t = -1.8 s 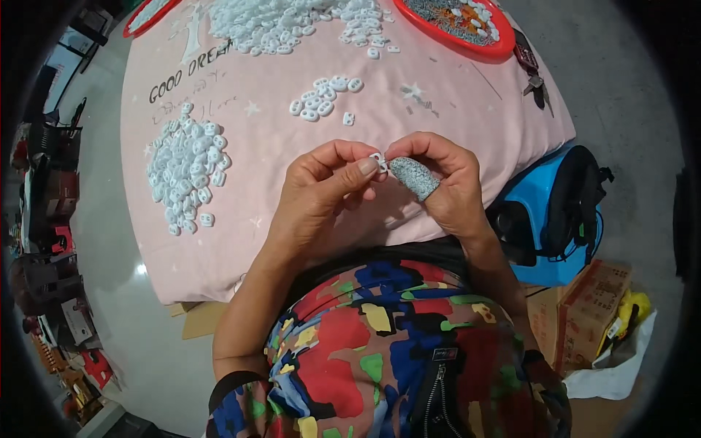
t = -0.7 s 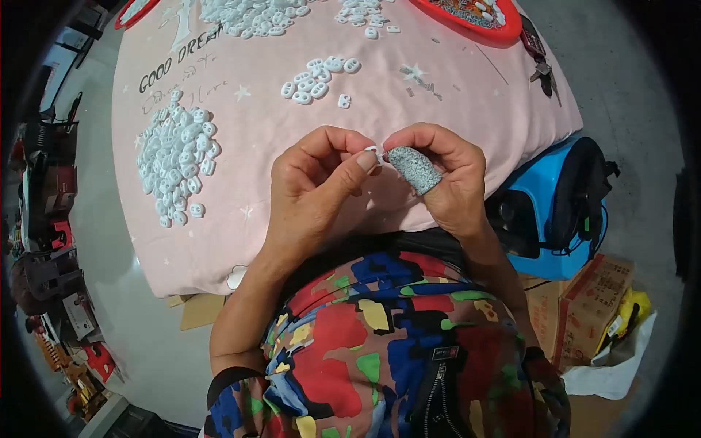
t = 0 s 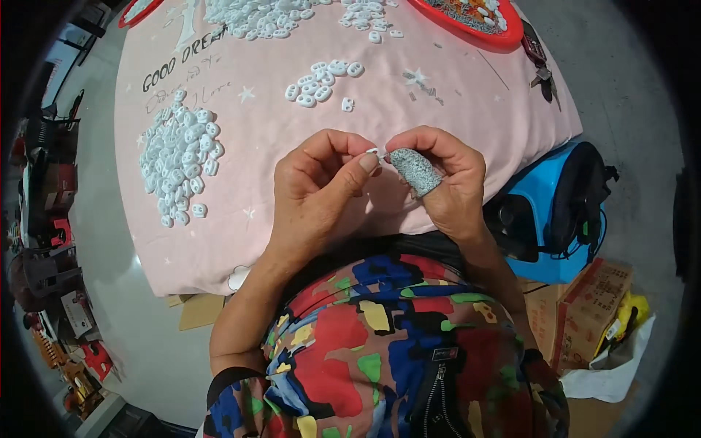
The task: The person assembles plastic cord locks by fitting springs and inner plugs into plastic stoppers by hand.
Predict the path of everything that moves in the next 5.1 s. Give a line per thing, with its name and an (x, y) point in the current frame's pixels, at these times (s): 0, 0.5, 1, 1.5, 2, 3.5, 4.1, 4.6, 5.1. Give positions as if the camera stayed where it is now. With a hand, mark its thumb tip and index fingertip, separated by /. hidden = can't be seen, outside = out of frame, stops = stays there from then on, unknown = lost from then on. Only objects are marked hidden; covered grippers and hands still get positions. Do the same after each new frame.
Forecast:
white plastic inner plug with springs: (377, 155) (377, 156) (374, 155) (375, 153) (375, 155) (361, 149) (357, 144) stops
left hand: (373, 161)/(372, 154) (373, 160)/(371, 152) (370, 158)/(373, 151) (371, 160)/(373, 147) (369, 158)/(370, 148) (359, 150)/(362, 146) (352, 146)/(356, 142) (356, 146)/(360, 143) (353, 140)/(356, 138)
right hand: (395, 163)/(390, 146) (393, 162)/(389, 148) (392, 164)/(386, 147) (390, 162)/(386, 144) (394, 167)/(389, 155) (378, 157)/(381, 148) (387, 145)/(377, 138) (375, 153)/(375, 147) (388, 145)/(377, 133)

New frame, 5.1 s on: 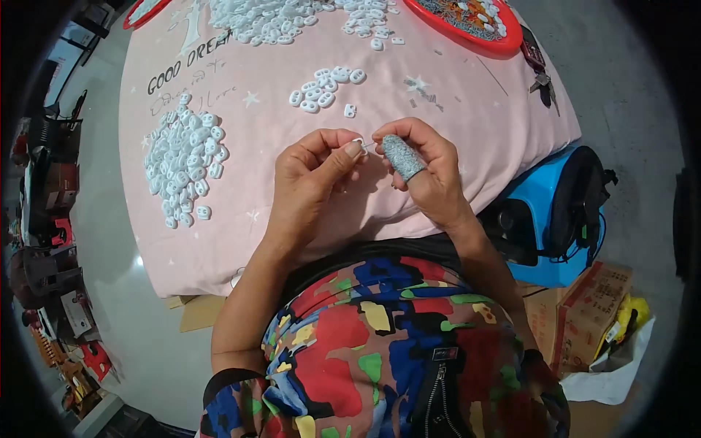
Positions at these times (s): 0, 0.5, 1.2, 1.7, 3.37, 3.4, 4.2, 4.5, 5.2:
white plastic inner plug with springs: (360, 146) (359, 141) (374, 141) (377, 146) (363, 163) (363, 163) (364, 167) (364, 168) (362, 154)
white oval cord lock stopper shell: (326, 100) (326, 100) (327, 97) (343, 114) (354, 136) stops
left hand: (356, 145)/(359, 143) (352, 142)/(355, 139) (321, 112)/(323, 95) (333, 120)/(338, 110) (342, 134)/(353, 129) (343, 135)/(353, 130) (348, 148)/(353, 141) (344, 145)/(352, 140) (348, 142)/(353, 137)
right hand: (389, 150)/(379, 138) (374, 158)/(370, 144) (388, 152)/(383, 138) (392, 152)/(385, 143) (383, 168)/(382, 162) (383, 168)/(383, 162) (383, 170)/(383, 163) (382, 168)/(382, 169) (378, 159)/(372, 153)

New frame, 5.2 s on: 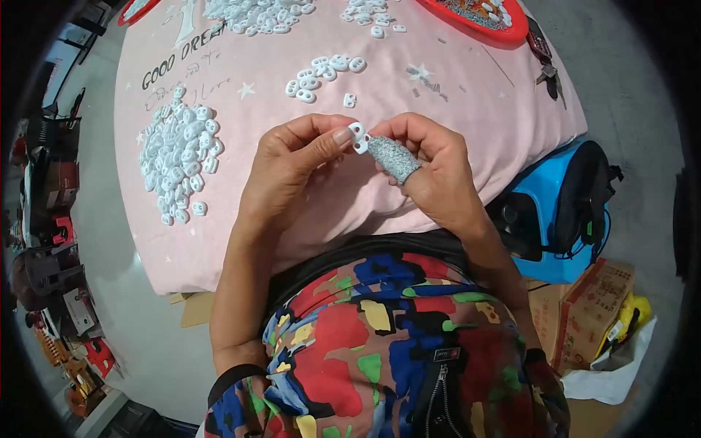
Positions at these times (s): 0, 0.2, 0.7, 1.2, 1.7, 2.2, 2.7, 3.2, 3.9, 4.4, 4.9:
white plastic inner plug with springs: (361, 146) (365, 143) (370, 142) (369, 144) (373, 143) (373, 143) (373, 143) (373, 144) (371, 177) stops
white oval cord lock stopper shell: (356, 131) (356, 131) (360, 134) (359, 138) (363, 136) (364, 142) (364, 143) (361, 138) (367, 164) (370, 162) (377, 164)
left hand: (346, 133)/(353, 128) (344, 130)/(350, 125) (348, 137)/(356, 133) (351, 143)/(355, 140) (351, 141)/(357, 142) (353, 145)/(357, 144) (355, 147)/(361, 147) (350, 141)/(360, 145) (354, 156)/(355, 176) (356, 154)/(358, 167) (364, 158)/(366, 170)
right hand: (379, 151)/(373, 145) (378, 160)/(369, 152) (385, 160)/(373, 151) (388, 160)/(376, 153) (387, 163)/(380, 153) (389, 164)/(381, 154) (393, 166)/(386, 156) (388, 161)/(381, 150) (371, 190)/(366, 142) (373, 183)/(366, 143) (383, 178)/(372, 146)

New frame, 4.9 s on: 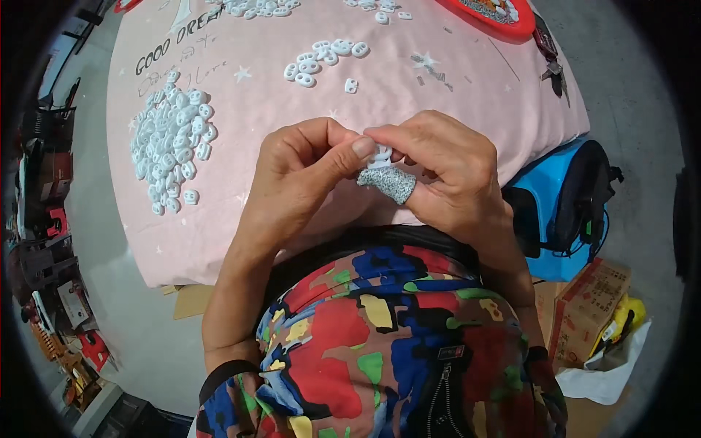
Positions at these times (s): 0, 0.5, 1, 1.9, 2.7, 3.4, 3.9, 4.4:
white plastic inner plug with springs: (379, 163) (385, 168) (381, 173) (379, 171) (378, 169) (393, 121) (384, 143) (383, 146)
white oval cord lock stopper shell: (381, 152) (387, 158) (383, 160) (379, 156) (380, 161) (408, 106) (393, 128) (385, 137)
left hand: (368, 144)/(369, 158) (370, 147)/(372, 163) (370, 156)/(372, 172) (368, 152)/(368, 170) (364, 150)/(362, 166) unknown
right hand: (386, 167)/(377, 133) (391, 169)/(385, 134) (383, 177)/(380, 137) (393, 171)/(377, 127) (391, 170)/(380, 140) (389, 129)/(397, 105) (393, 145)/(396, 117) (395, 149)/(388, 121)

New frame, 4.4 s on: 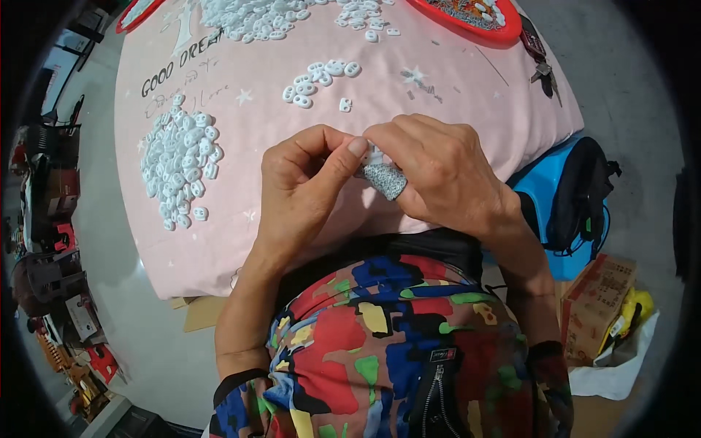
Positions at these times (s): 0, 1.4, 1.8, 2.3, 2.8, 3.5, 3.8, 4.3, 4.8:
white plastic inner plug with springs: (373, 161) hidden hidden (360, 144) (362, 151) stops
white oval cord lock stopper shell: (371, 153) (364, 152) (361, 133) (382, 105) (376, 126) stops
left hand: (360, 146)/(363, 153) (355, 150)/(357, 156) (359, 143)/(358, 138) (357, 148)/(355, 152) stops
right hand: (386, 162)/(377, 138) (388, 161)/(371, 141) (385, 139)/(366, 125) (397, 117)/(381, 102) (394, 129)/(379, 107) (376, 145)/(375, 131) (377, 146)/(378, 134) (376, 144)/(371, 130) (371, 148)/(374, 133)

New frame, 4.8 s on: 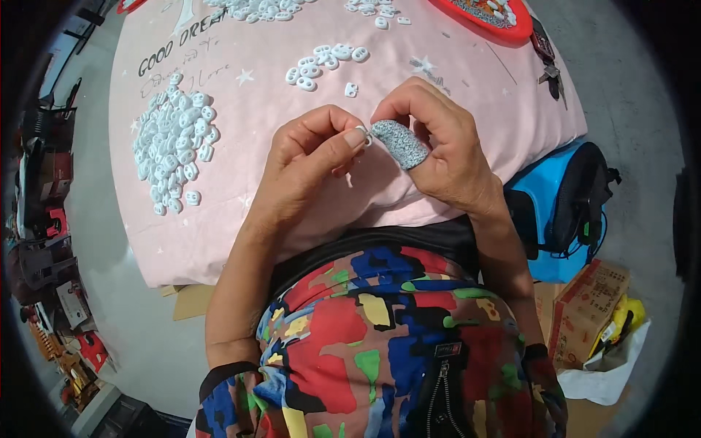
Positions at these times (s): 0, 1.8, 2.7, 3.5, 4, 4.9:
white plastic inner plug with springs: (365, 136) (322, 110) (320, 112) (319, 112) (329, 109) (380, 160)
left hand: (360, 134)/(361, 140) (316, 107)/(320, 116) (312, 108)/(315, 118) (313, 109)/(318, 117) (310, 111)/(316, 122) (376, 162)/(377, 168)

